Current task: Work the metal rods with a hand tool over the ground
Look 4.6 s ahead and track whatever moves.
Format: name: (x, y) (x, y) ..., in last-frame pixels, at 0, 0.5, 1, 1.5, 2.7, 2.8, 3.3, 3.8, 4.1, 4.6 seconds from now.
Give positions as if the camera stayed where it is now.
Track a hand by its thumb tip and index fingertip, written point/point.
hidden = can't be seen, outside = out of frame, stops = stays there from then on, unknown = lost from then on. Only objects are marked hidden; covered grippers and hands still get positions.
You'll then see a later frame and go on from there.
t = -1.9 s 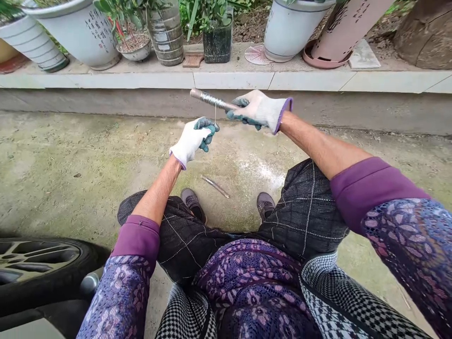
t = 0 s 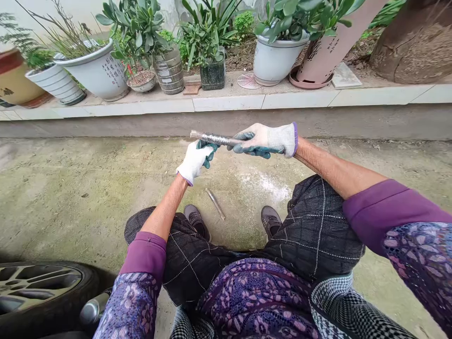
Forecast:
metal rod wrapped with wire: (220, 140) (233, 153) (211, 137) (209, 162) (179, 150) (173, 148) (222, 181) (182, 156) (190, 165) (209, 170)
short metal rod: (215, 204) (217, 205) (213, 206) (213, 203) (234, 201) (239, 198) (239, 196) (236, 199) (241, 196) (238, 198)
left hand: (215, 149)/(215, 149) (222, 161)/(226, 156) (210, 142)/(211, 143) (213, 151)/(215, 155) (189, 139)/(192, 135) (182, 135)/(185, 132) (225, 187)/(229, 182) (197, 159)/(195, 158) (197, 167)/(196, 167) (215, 173)/(214, 173)
right hand: (233, 154)/(230, 150) (246, 163)/(246, 162) (218, 150)/(218, 149) (212, 147)/(209, 145) (225, 156)/(216, 160) (225, 162)/(217, 164) (237, 133)/(232, 135) (229, 175)/(223, 179) (227, 167)/(220, 172) (230, 156)/(225, 160)

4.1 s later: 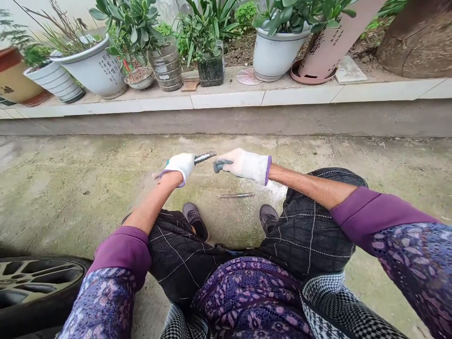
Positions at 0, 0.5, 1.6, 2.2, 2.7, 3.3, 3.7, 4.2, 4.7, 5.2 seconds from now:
metal rod wrapped with wire: (186, 164) (205, 169) (197, 166) (202, 161) (209, 156) (196, 162) (199, 156) (201, 165) (189, 159) (199, 166)
short metal rod: (237, 196) (234, 197) (230, 196) (224, 193) (233, 186) (232, 190) (229, 192) (235, 186) (234, 189) (231, 189)
left hand: (194, 167)/(193, 166) (211, 173)/(210, 173) (208, 167)/(207, 167) unknown
right hand: (222, 167)/(216, 172) (227, 155)/(222, 159) (221, 149)/(219, 153) (219, 161)/(219, 164) (235, 139)/(229, 142) (222, 152)/(221, 153) (225, 150)/(222, 154) (227, 143)/(224, 146) (216, 146)/(211, 148) (227, 155)/(226, 155)

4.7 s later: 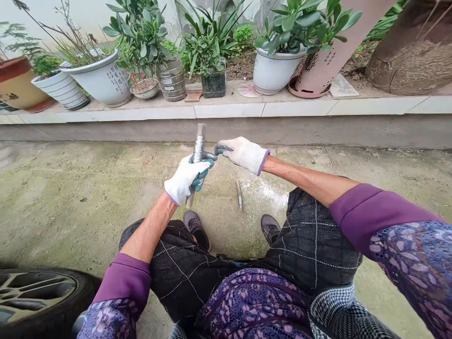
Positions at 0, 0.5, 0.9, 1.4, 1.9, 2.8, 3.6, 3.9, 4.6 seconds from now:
metal rod wrapped with wire: (196, 165) (203, 172) (210, 175) (195, 163) (209, 177) (198, 168) (193, 166) (199, 171) (202, 166)
short metal rod: (239, 196) (235, 196) (239, 199) (236, 199) (244, 200) (242, 201) (234, 204) (230, 201) (233, 200)
left hand: (214, 165)/(215, 159) (212, 173)/(208, 170) (213, 177)/(215, 172) (196, 163)/(198, 160) (212, 178)/(214, 178) (200, 167)/(202, 167) (196, 166)/(197, 167) (202, 173)/(204, 173) (206, 165)/(206, 166)
right hand: (221, 153)/(217, 155) (232, 162)/(231, 162) (230, 159)/(227, 163) (223, 173)/(223, 173) (233, 157)/(232, 157) (223, 171)/(223, 172) (213, 177)/(213, 177) (220, 158)/(220, 157) (218, 175)/(217, 177)

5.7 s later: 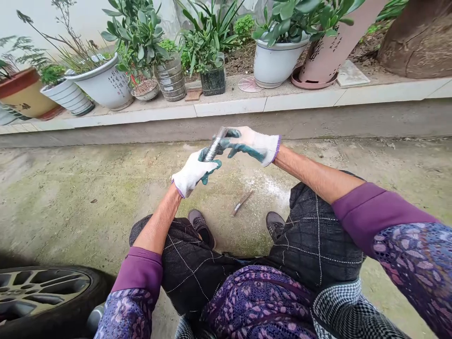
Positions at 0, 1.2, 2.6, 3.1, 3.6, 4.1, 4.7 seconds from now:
metal rod wrapped with wire: (208, 159) (201, 153) (201, 165) (211, 178) (203, 175) (215, 182) (200, 173)
left hand: (223, 165)/(220, 155) (210, 163)/(202, 167) (208, 169)/(204, 166) (217, 185)/(215, 182) (207, 175)/(203, 176) (215, 186)/(213, 185) (201, 175)/(201, 175)
right hand: (217, 147)/(218, 145) (208, 164)/(210, 163) (222, 165)/(222, 168) (226, 162)/(223, 166) (225, 177)/(225, 178) (229, 164)/(228, 168) (216, 180)/(214, 183)

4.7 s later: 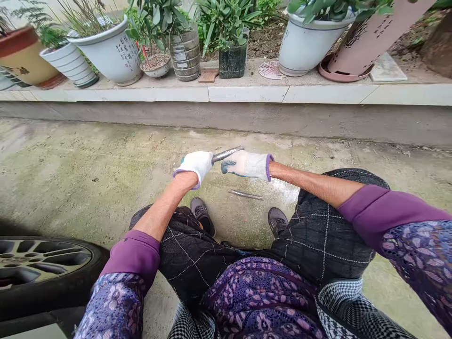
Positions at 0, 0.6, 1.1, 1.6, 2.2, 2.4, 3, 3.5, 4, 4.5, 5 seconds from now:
metal rod wrapped with wire: (209, 160) (218, 168) (219, 161) (210, 153) (227, 176) (214, 167) (216, 154) (221, 173) (212, 161) (216, 171) (207, 152)
short metal rod: (246, 195) (253, 199) (249, 196) (252, 201) (241, 202) (236, 199) (246, 201) (251, 198) (245, 197) (237, 202) (236, 201)
left hand: (210, 162)/(209, 163) (220, 173)/(217, 173) (227, 171)/(223, 171) (217, 156)/(213, 157) (230, 181)/(229, 182) (230, 172)/(229, 177) (227, 165)/(228, 158) (220, 177)/(221, 178) (214, 166)/(213, 165) (215, 172)/(215, 173) (213, 156)/(215, 155)
right hand: (227, 169)/(223, 172) (247, 152)/(245, 156) (235, 159)/(233, 161) (237, 164)/(234, 169) (241, 165)/(239, 170) (233, 175)/(234, 178) (243, 167)/(240, 172) (242, 160)/(240, 163) (228, 162)/(226, 166) (239, 155)/(239, 159) (234, 162)/(231, 167)

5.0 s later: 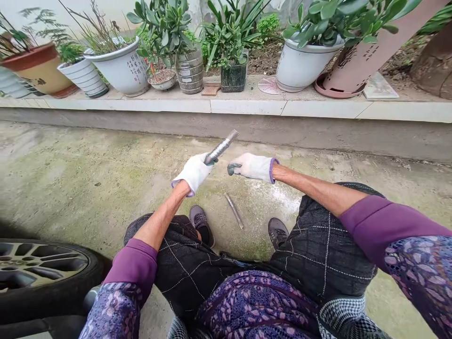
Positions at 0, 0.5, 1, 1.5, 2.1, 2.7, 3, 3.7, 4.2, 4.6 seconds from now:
metal rod wrapped with wire: (207, 161) (214, 175) (225, 186) (222, 177) (208, 170) (223, 177) (214, 162) (227, 139) (227, 141) (227, 143)
left hand: (213, 166)/(215, 165) (212, 176)/(215, 175) (225, 189)/(230, 187) (236, 176)/(240, 168) (216, 156)/(224, 157) (236, 163)/(233, 166) (213, 146)/(212, 149) (225, 149)/(228, 150) (223, 149)/(225, 150) (225, 150)/(217, 153)
right hand: (233, 172)/(231, 176) (237, 170)/(238, 175) (235, 178)/(234, 180) (232, 171)/(238, 172) (236, 169)/(230, 166) (226, 151)/(230, 156) (222, 168)/(218, 161) (240, 148)/(236, 140) (241, 151)/(237, 143) (237, 152)/(233, 154)

